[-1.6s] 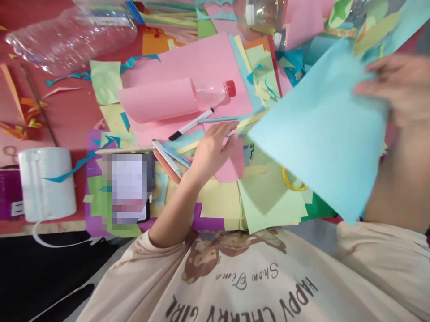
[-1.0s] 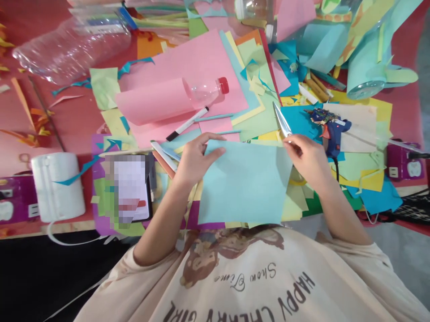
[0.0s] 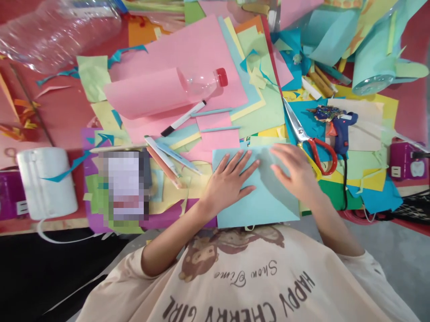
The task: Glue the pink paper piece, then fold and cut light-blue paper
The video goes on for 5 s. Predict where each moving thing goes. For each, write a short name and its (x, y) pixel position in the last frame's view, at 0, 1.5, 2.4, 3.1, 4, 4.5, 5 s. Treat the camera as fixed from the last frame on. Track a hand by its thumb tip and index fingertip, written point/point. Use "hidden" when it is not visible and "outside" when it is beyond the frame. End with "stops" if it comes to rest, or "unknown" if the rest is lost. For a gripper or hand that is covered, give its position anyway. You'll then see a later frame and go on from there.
light-blue paper sheet: (257, 187) (252, 186) (247, 186) (250, 184) stops
left hand: (254, 186)/(259, 162) (244, 176)/(248, 151) (217, 171)/(223, 160) (245, 185)/(248, 159) unknown
right hand: (276, 166)/(268, 151) (265, 164)/(255, 149) (263, 174)/(254, 158) (264, 173)/(255, 156) (260, 175)/(259, 151) (259, 175)/(255, 156) (261, 174)/(256, 157)

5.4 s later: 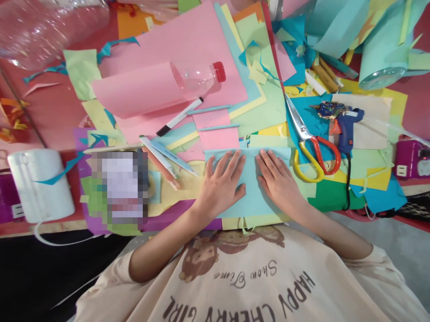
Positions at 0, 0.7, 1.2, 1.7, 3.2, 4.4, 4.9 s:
light-blue paper sheet: (251, 184) (251, 192) (249, 183) (249, 183) (247, 104) (206, 64) (212, 63)
scissors with red and yellow handles: (306, 136) (306, 136) (306, 136) (306, 136) (306, 136) (335, 152) (313, 163)
left hand: (240, 180)/(245, 157) (243, 178)/(249, 157) (235, 179)/(235, 159) (224, 179)/(224, 159) (208, 123)/(211, 115) (197, 114)/(208, 105) (194, 113)/(202, 102)
right hand: (261, 176)/(254, 157) (256, 172)/(250, 165) (280, 167)/(277, 166) (285, 167)/(290, 158) (328, 144)/(326, 127) (330, 180)/(321, 159) unknown

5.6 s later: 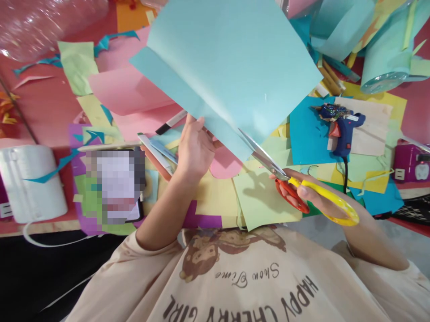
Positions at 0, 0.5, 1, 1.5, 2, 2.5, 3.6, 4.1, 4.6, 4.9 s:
light-blue paper sheet: (228, 67) (233, 67) (232, 66) (222, 70) (222, 79) (230, 94) (234, 92) (243, 96) (252, 111) (253, 114)
left hand: (204, 117)/(211, 107) (205, 119)/(209, 103) (206, 118)/(205, 103) (205, 118)/(205, 102) (218, 121)/(217, 124) (229, 128)/(227, 124) (231, 130)/(229, 121) (242, 141)/(239, 122) (243, 145)/(241, 129) (243, 145)/(238, 127)
right hand: (291, 189)/(274, 188) (292, 189)/(275, 188) (289, 188)/(272, 183) (280, 191)/(270, 182) (293, 194)/(281, 188) (299, 189)/(279, 185) (291, 194)/(276, 186) (295, 192)/(280, 191) (296, 191)/(281, 191) (289, 191)/(276, 187)

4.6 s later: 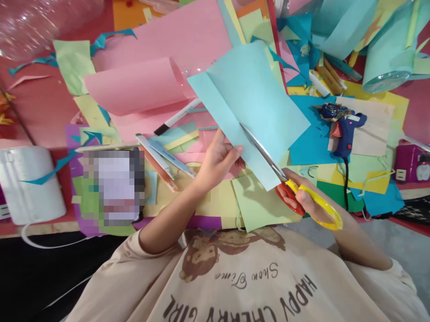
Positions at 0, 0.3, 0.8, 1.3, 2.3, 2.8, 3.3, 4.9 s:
light-blue paper sheet: (251, 112) (252, 115) (252, 115) (254, 115) (258, 120) (260, 121) (263, 123) (273, 127)
left hand: (243, 146)/(240, 129) (243, 146)/(237, 128) (227, 131)/(228, 134) (233, 137)/(230, 123) (235, 140)/(232, 125) (228, 132)/(225, 128) (235, 137)/(232, 131) (237, 140)/(232, 163)
right hand: (296, 193)/(281, 192) (289, 193)/(276, 189) (286, 197)/(280, 191) (300, 196)/(281, 193) (283, 193)/(272, 188) unknown

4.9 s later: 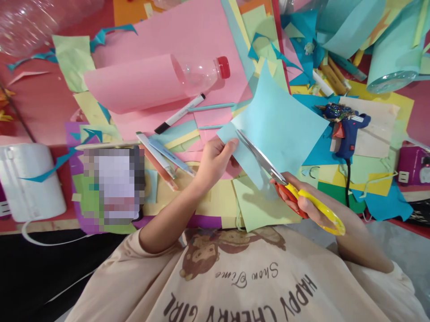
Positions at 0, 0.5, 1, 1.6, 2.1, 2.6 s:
left hand: (239, 140)/(233, 162) (243, 141)/(235, 163) (244, 140)/(234, 162) (234, 137)/(223, 154) (234, 137)/(220, 155) (242, 139)/(220, 158)

